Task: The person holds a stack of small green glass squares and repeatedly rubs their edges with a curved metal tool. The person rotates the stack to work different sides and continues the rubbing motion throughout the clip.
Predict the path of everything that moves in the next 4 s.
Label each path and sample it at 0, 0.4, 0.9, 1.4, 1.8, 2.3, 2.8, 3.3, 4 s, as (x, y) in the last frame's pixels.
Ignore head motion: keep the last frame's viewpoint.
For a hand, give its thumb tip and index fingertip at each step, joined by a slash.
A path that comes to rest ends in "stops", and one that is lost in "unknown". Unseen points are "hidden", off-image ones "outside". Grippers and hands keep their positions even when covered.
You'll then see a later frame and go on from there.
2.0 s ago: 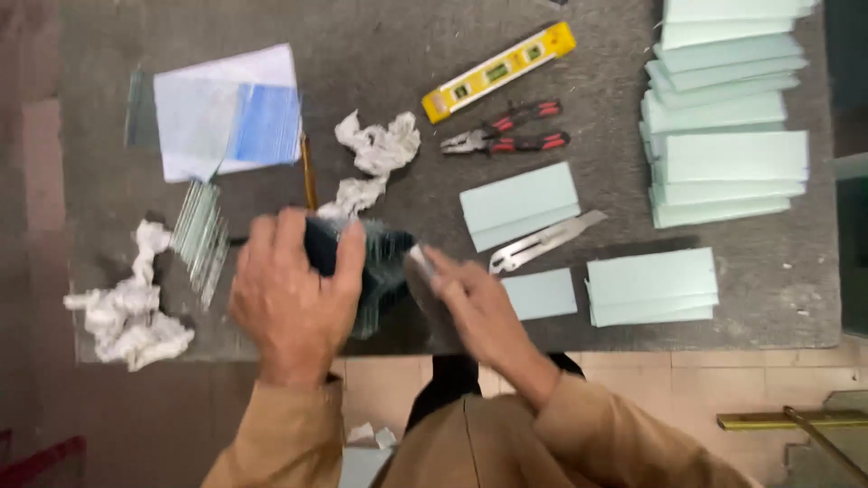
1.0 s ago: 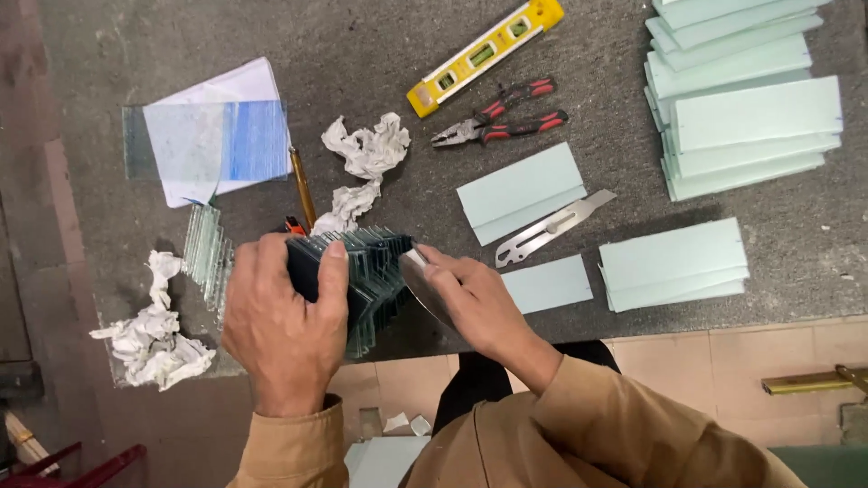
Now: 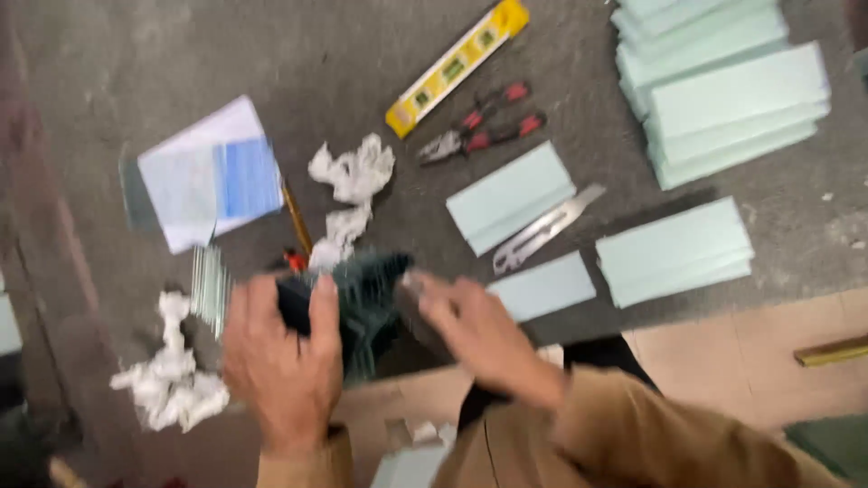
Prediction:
stack of green glass squares: (353, 306) (354, 319) (353, 315) (350, 319) (350, 321) (352, 323) (353, 324) (335, 330) (342, 316)
half-round grey metal tool: (418, 312) (419, 333) (429, 315) (416, 316) (416, 320) (433, 324) (431, 286) (465, 342) (412, 320)
left hand: (321, 289)/(297, 301) (323, 289)/(297, 308) (322, 291)/(297, 308) (316, 293)/(295, 299) (314, 294)/(293, 299) (314, 293)/(298, 302) (318, 293)/(293, 300) (336, 373)/(313, 341) (393, 355)/(357, 317)
right hand: (429, 303)/(412, 294) (430, 311)/(409, 283) (443, 309)/(424, 288) (437, 330)/(426, 280) (435, 329)/(427, 278) (453, 338)/(444, 284) (444, 287)/(439, 246) (484, 344)/(478, 289) (428, 325)/(434, 274)

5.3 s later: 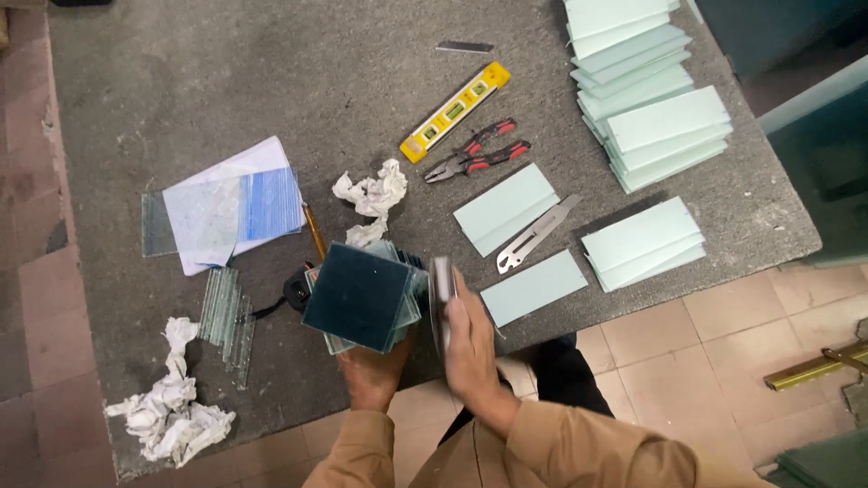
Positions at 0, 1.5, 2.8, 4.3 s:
half-round grey metal tool: (441, 306) (441, 308) (387, 84) (372, 68)
left hand: (413, 323)/(370, 296) (404, 334)/(328, 302) (449, 301)/(444, 283) (462, 347)/(466, 346)
right hand: (457, 293)/(453, 262) (459, 273)/(453, 309) (394, 109)/(406, 73) (427, 279)/(446, 270)

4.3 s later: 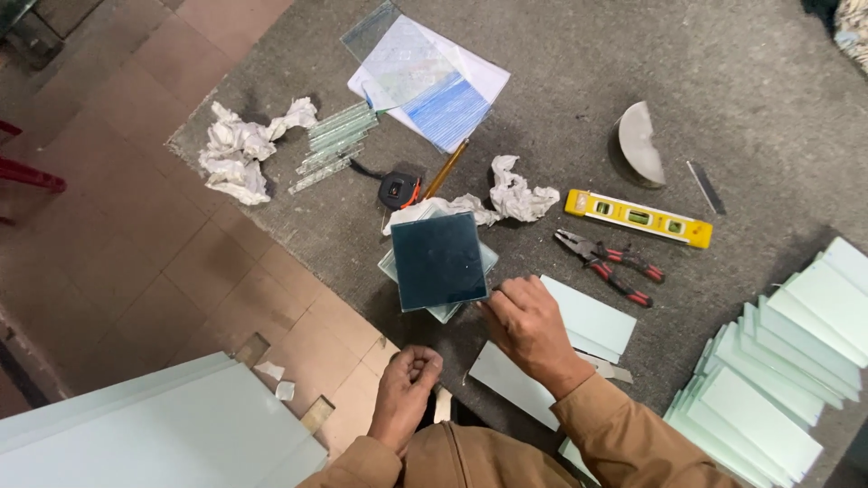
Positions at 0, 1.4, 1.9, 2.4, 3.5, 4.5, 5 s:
stack of green glass squares: (439, 263) hidden (463, 273) (464, 286) (476, 274) (413, 263) (439, 221)
half-round grey metal tool: (639, 144) (533, 280) (507, 368) (481, 346) (478, 360) (528, 381) (547, 402)
right hand: (479, 302)/(497, 314) (541, 288)/(549, 275) (535, 370)/(506, 333) (500, 349)/(450, 343) (472, 382)/(472, 387) (497, 398)/(546, 373) (530, 433)/(563, 395)

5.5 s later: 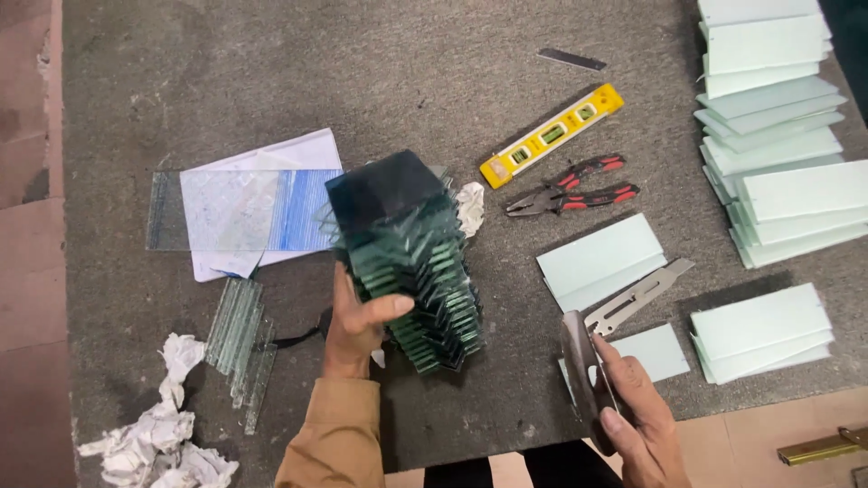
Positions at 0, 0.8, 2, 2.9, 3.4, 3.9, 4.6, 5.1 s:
stack of green glass squares: (407, 260) (432, 223) (430, 207) (427, 204) (427, 205) (425, 207) (421, 196) (422, 201)
half-round grey metal tool: (585, 380) (542, 292) (502, 223) (519, 224) (505, 220) (491, 199) (494, 194) (503, 199)
left hand: (410, 300)/(399, 245) (418, 191)/(388, 188) (409, 164)/(380, 171) (410, 159)/(402, 161) (410, 159)/(403, 157) (413, 161)/(403, 162) (410, 158)/(389, 158) (410, 159)/(407, 157)
right hand: (607, 409)/(595, 339) (527, 317)/(550, 260) (490, 247)/(507, 195) (504, 252)/(524, 205) (490, 237)/(509, 194) (483, 219)/(504, 176) (483, 216)/(508, 174) (488, 208)/(513, 167)

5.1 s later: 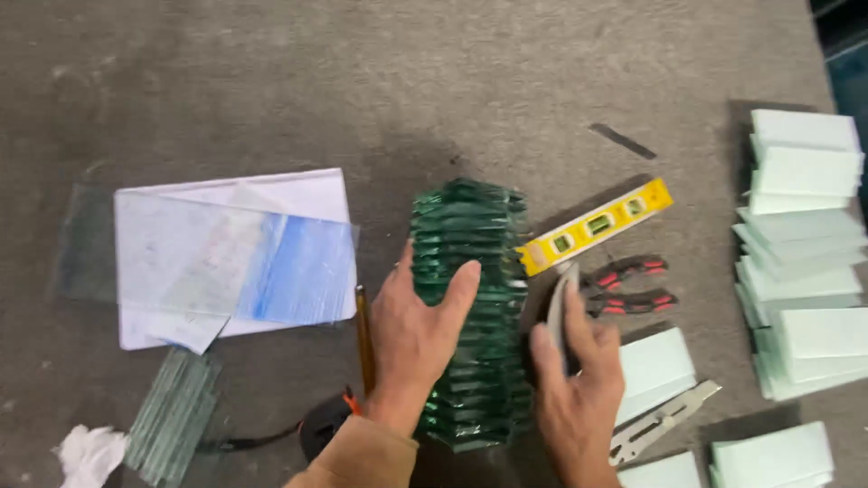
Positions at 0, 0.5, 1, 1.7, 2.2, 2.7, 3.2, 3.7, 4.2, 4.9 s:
stack of green glass squares: (471, 312) (470, 305) (463, 300) (461, 306) (461, 308) (469, 318) (464, 319) (476, 302) (501, 293) (502, 273)
half-round grey metal tool: (560, 314) (555, 289) (547, 289) (553, 297) (550, 307) (559, 321) (550, 311) (566, 278) (604, 376) (591, 327)
left hand: (471, 262)/(451, 241) (469, 264)/(406, 234) (466, 264)/(414, 229) (472, 263)/(416, 228) (470, 258)/(421, 225) (471, 272)/(437, 238) (475, 271)/(420, 238) (469, 262)/(438, 238) (511, 306)/(414, 234) (527, 286)/(450, 216)
right hand: (540, 321)/(575, 275) (544, 305)/(577, 259) (542, 307)/(572, 264) (543, 309)/(578, 265) (541, 306)/(576, 262) (547, 321)/(577, 277) (542, 318)/(578, 269) (556, 291)/(585, 251) (618, 396)/(607, 335) (624, 341)/(579, 295)

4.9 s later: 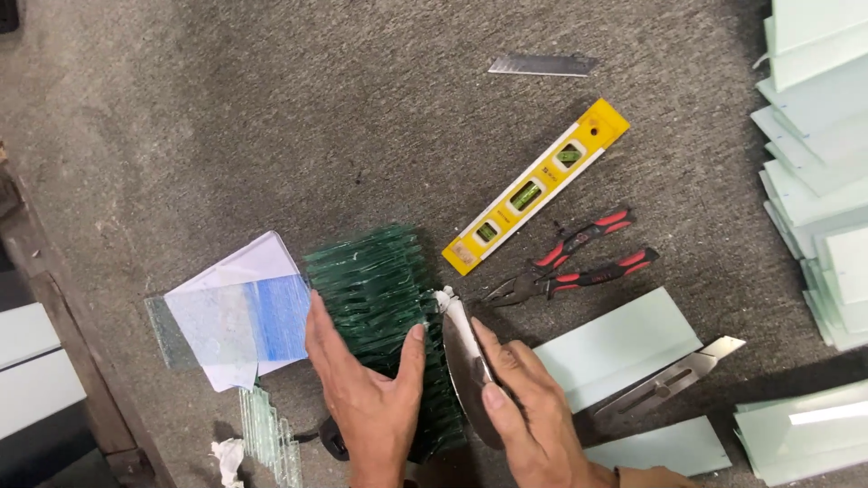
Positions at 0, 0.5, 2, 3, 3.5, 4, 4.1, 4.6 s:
half-round grey metal tool: (468, 366) (445, 365) (502, 356) (457, 371) (463, 356) (437, 369) (447, 375) (454, 364)
left hand: (413, 328)/(313, 294) (409, 341)/(314, 288) (435, 342)/(331, 286) (428, 342)/(323, 289) stops
right hand: (492, 384)/(475, 319) (463, 368)/(461, 313) (511, 302)/(493, 301) (438, 323)/(433, 306) (452, 300)/(435, 296) (437, 300)/(417, 324) (437, 292)/(415, 317) (459, 311)/(437, 326)

